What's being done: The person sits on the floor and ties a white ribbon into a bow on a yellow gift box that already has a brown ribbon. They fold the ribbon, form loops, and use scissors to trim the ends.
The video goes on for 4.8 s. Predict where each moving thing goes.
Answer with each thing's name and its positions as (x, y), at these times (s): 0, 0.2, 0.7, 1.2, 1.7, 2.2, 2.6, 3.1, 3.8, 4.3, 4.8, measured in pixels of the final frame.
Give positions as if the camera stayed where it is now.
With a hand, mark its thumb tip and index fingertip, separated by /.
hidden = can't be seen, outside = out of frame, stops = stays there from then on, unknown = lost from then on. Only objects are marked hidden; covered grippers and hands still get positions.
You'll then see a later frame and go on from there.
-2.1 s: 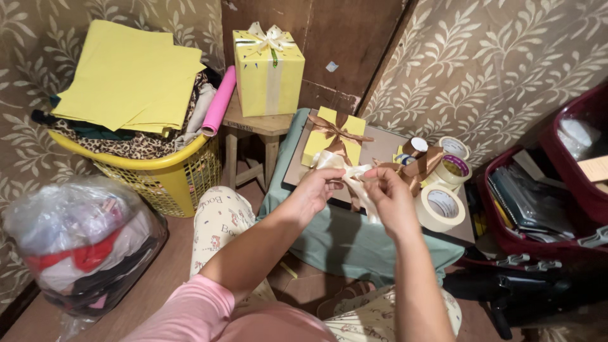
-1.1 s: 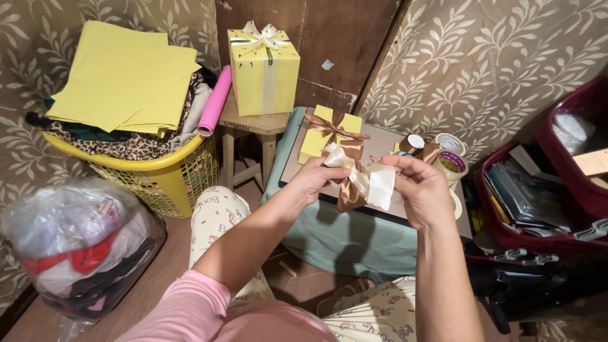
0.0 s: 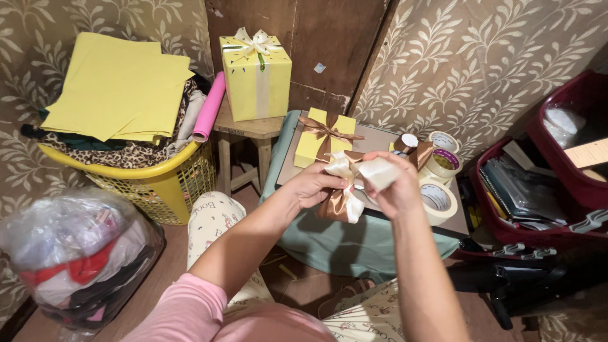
right hand: (383, 158)/(369, 160) (376, 177)/(370, 169) (370, 175)/(383, 169) (364, 183)/(369, 178) (359, 190)/(362, 184) (357, 187)/(362, 184) (357, 188)/(362, 184) (369, 186)/(373, 188) (357, 187)/(359, 185) (352, 184)/(352, 179) (356, 182)/(358, 178)

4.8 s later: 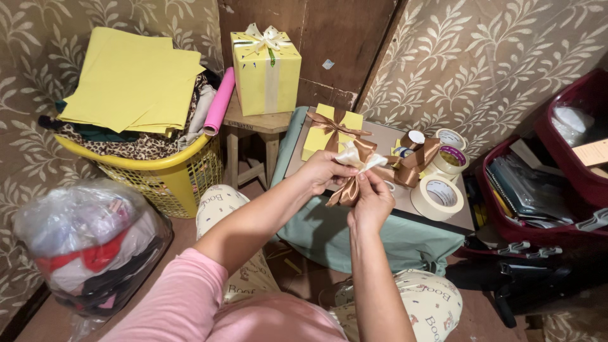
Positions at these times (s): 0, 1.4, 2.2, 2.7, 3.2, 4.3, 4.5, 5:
cream and brown satin ribbon bow: (360, 168) (361, 160) (362, 150) (349, 150) (347, 149) (349, 167) (352, 170) (339, 158)
left hand: (355, 171)/(355, 166) (354, 159)/(355, 156) (351, 152)/(354, 150) (344, 150)/(346, 142) (342, 148)/(342, 144) (349, 161)/(350, 156) (351, 175)/(356, 167) (334, 160)/(339, 153)
right hand: (362, 174)/(365, 170) (365, 164)/(372, 163) (364, 151)/(365, 151) (354, 151)/(356, 148) (352, 151)/(352, 150) (360, 143)/(359, 135) (359, 138)/(357, 137) (388, 123)/(380, 115)

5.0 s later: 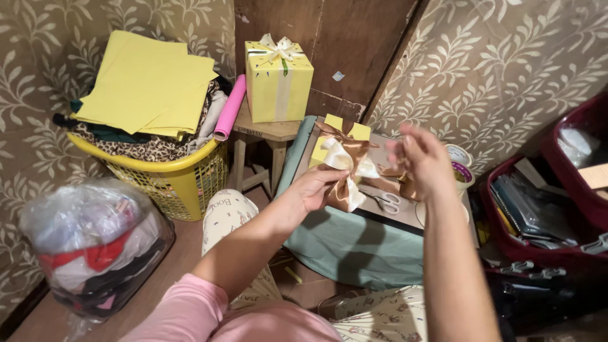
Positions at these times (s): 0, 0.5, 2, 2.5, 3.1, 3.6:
cream and brown satin ribbon bow: (351, 172) (351, 179) (342, 165) (340, 160) (343, 164) (336, 161)
left hand: (346, 173)/(351, 167) (347, 179)/(352, 173) (337, 164)/(340, 153) (333, 158)/(343, 149) (335, 164)/(335, 153) (333, 160)/(334, 151)
right hand: (402, 141)/(394, 132) (376, 164)/(374, 165) (365, 179)/(365, 173) (371, 178)/(373, 167) (372, 169)/(376, 163) (365, 192)/(365, 187)

